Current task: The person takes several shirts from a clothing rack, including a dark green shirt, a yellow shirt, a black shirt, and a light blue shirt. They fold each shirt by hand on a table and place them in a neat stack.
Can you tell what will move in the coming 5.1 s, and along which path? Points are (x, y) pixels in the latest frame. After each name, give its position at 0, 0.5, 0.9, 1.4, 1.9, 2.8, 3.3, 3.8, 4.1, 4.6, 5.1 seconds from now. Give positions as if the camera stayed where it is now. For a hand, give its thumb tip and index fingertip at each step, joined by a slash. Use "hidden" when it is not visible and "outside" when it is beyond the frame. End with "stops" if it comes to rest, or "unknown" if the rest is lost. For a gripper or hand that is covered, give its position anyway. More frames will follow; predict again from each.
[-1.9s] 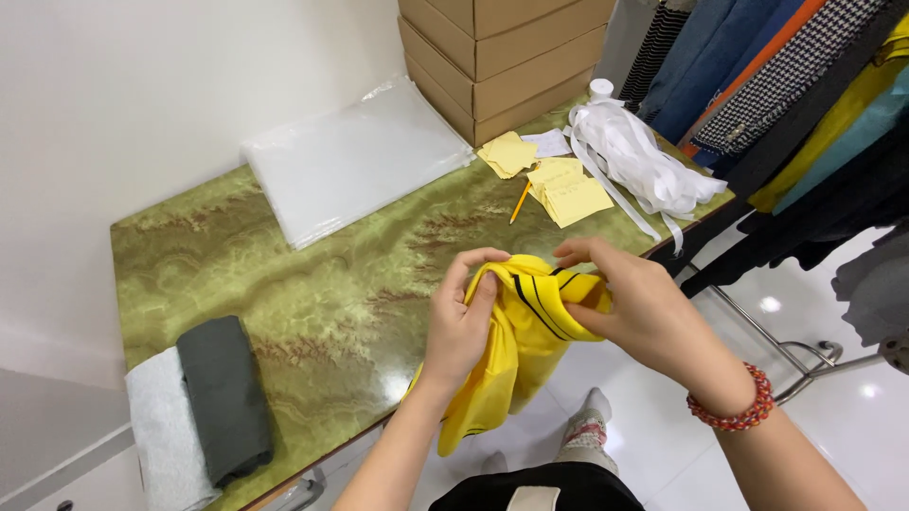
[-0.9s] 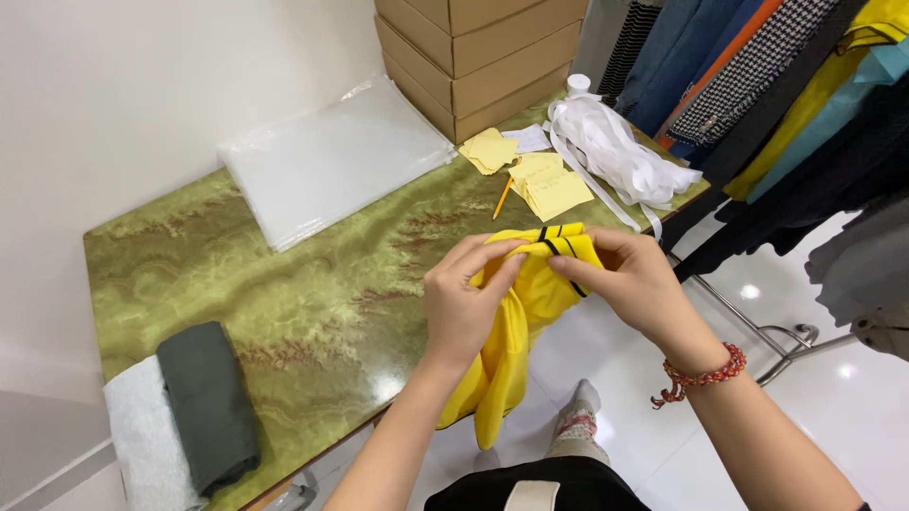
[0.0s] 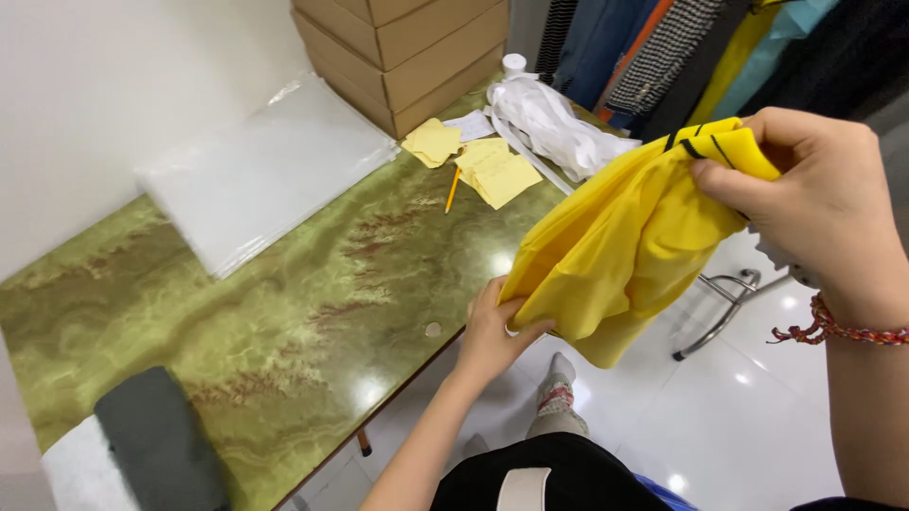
yellow polo shirt with black trim: (618, 248) (686, 275) (626, 276) (413, 276) (312, 201) (299, 208) (299, 189) (320, 210) (320, 214) (322, 227) (327, 237)
left hand: (552, 323)/(540, 305) (527, 243)/(533, 237) (483, 307)/(444, 305) (215, 342)/(231, 335) (83, 227)/(115, 222) (208, 249)/(203, 249) (300, 205)/(285, 178) (267, 177)/(236, 184) (249, 194)/(250, 191) (261, 198)/(253, 203) (274, 217)/(259, 200)
right hand: (699, 165)/(727, 178) (862, 201)/(900, 217) (760, 209)/(788, 212) (481, 133)/(508, 128) (279, 4)/outside (251, 216)/(231, 188) (294, 152)/(293, 156) (291, 132)/(302, 141) (294, 125)/(290, 121) (333, 175)/(331, 178) (339, 191)/(321, 174)

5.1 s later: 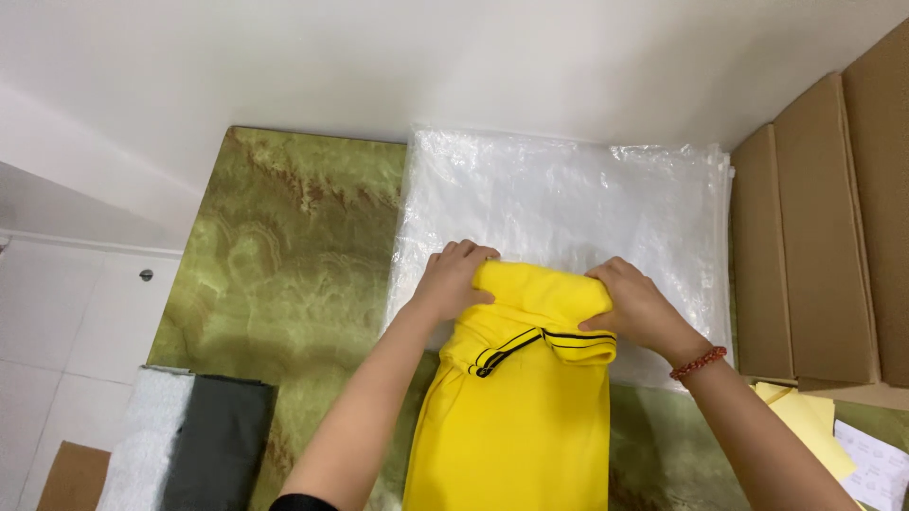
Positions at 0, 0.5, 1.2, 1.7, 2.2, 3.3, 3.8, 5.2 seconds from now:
yellow polo shirt with black trim: (518, 380) (517, 433) outside outside outside outside outside outside
left hand: (490, 299)/(495, 258) (477, 386)/(485, 366) (467, 425)/(468, 422) (447, 465)/(458, 390) outside outside outside/(432, 492) outside
right hand: (585, 334)/(587, 281) (613, 407)/(593, 368) (576, 456)/(563, 416) (555, 476)/(572, 398) outside outside outside/(518, 509) outside

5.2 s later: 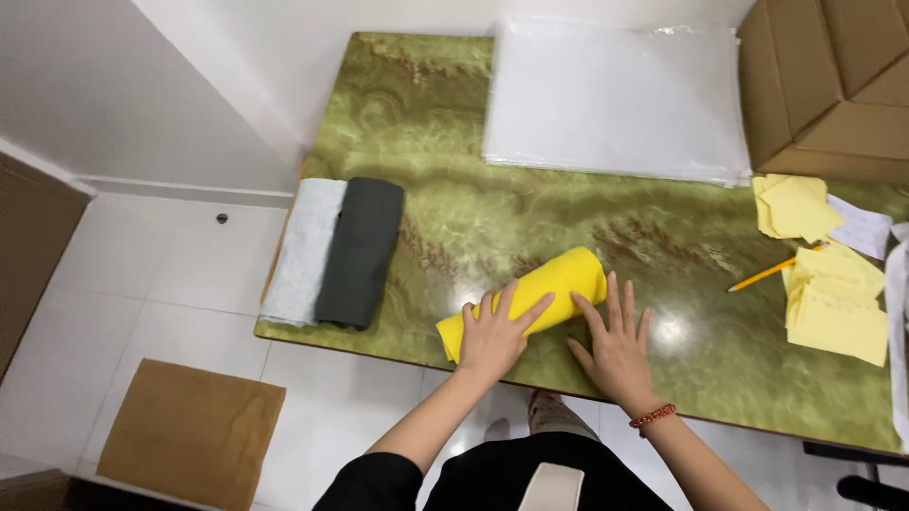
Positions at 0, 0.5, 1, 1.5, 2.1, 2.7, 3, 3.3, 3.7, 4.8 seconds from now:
yellow polo shirt with black trim: (525, 302) (408, 253) (410, 261) hidden hidden hidden hidden hidden hidden hidden
left hand: (522, 337)/(549, 296) (420, 265)/(413, 224) (520, 299)/(512, 253) outside outside unknown
right hand: (572, 342)/(575, 297) (539, 354)/(551, 310) (577, 336)/(589, 305) outside unknown

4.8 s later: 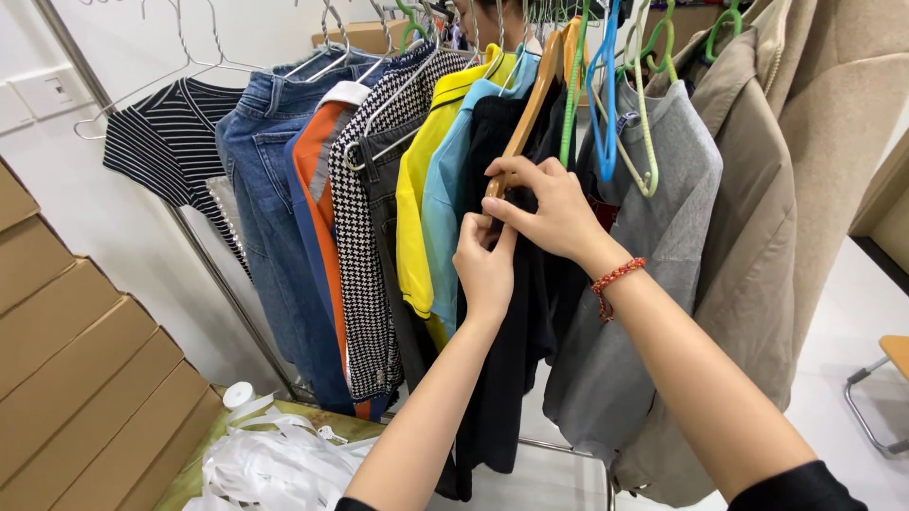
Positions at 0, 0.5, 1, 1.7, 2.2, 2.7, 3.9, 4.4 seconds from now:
black long-sleeved shirt: (514, 326) (516, 377) (510, 386) (503, 365) (498, 394) (490, 400) (581, 374) (551, 414)
wooden hanger: (531, 111) (534, 133) (491, 209) stops
left hand: (507, 217)/(498, 231) (525, 265)/(530, 262) (505, 263)/(500, 256) (460, 301)/(444, 264) (463, 315)/(442, 320) (472, 317)/(446, 342) (531, 429)/(533, 409) (439, 395)/(443, 393)
right hand: (485, 203)/(489, 170) (511, 33)/(506, 23) (504, 237)/(504, 194) (533, 303)/(531, 300) (519, 327)/(508, 340) (518, 354)/(522, 346) (590, 237)/(592, 244) (615, 303)/(599, 310)

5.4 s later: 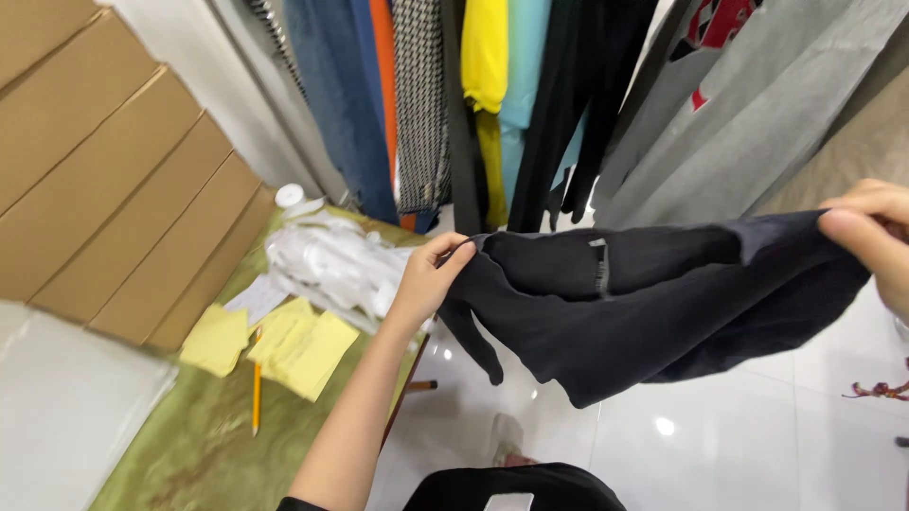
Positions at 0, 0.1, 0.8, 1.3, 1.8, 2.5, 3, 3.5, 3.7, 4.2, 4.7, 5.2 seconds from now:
black long-sleeved shirt: (646, 305) (634, 327) outside outside outside outside (427, 502) (489, 456) (477, 500) outside outside outside
left hand: (471, 246)/(474, 256) (463, 275)/(461, 290) outside outside outside outside outside outside outside outside outside outside
right hand: (823, 218)/(816, 220) (815, 234)/(797, 244) outside outside outside outside outside (457, 408)/(453, 386) (436, 471)/(429, 463) (333, 451)/(316, 438) outside outside

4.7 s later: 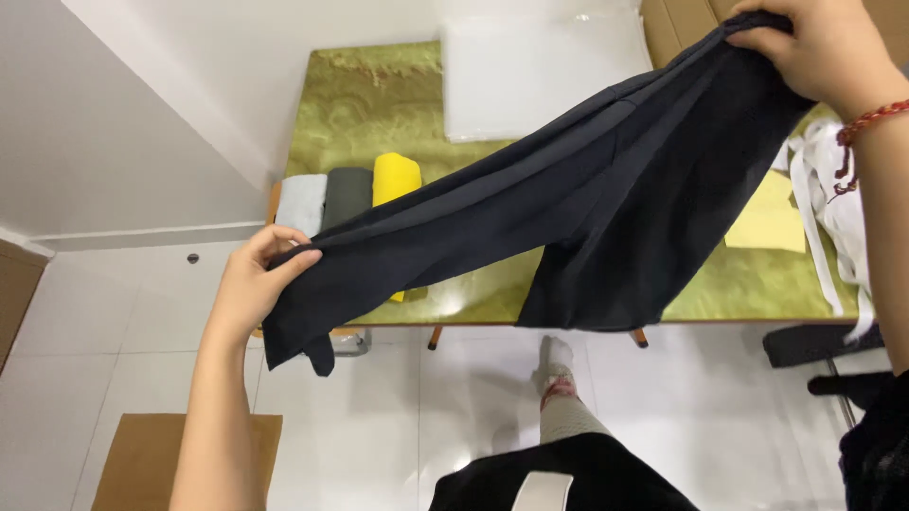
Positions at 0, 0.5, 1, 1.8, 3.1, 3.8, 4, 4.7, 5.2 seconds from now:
black long-sleeved shirt: (625, 199) (594, 132) (547, 116) (542, 125) (567, 179) (568, 176) (566, 174) (585, 197) (583, 180)
left hand: (318, 254)/(306, 256) (370, 181)/(363, 202) (384, 157)/(379, 174) (368, 221)/(354, 239) (644, 239)/(629, 248) (492, 131)/(482, 129) (483, 150)/(480, 152) (497, 138)/(499, 149) (507, 170)/(474, 156)
right hand: (736, 34)/(731, 23) outside (545, 48)/(555, 44) (503, 110)/(494, 91) (607, 207)/(599, 202) (615, 229)/(627, 230) (636, 251)/(658, 253) (665, 276)/(650, 285) (631, 145)/(611, 132)

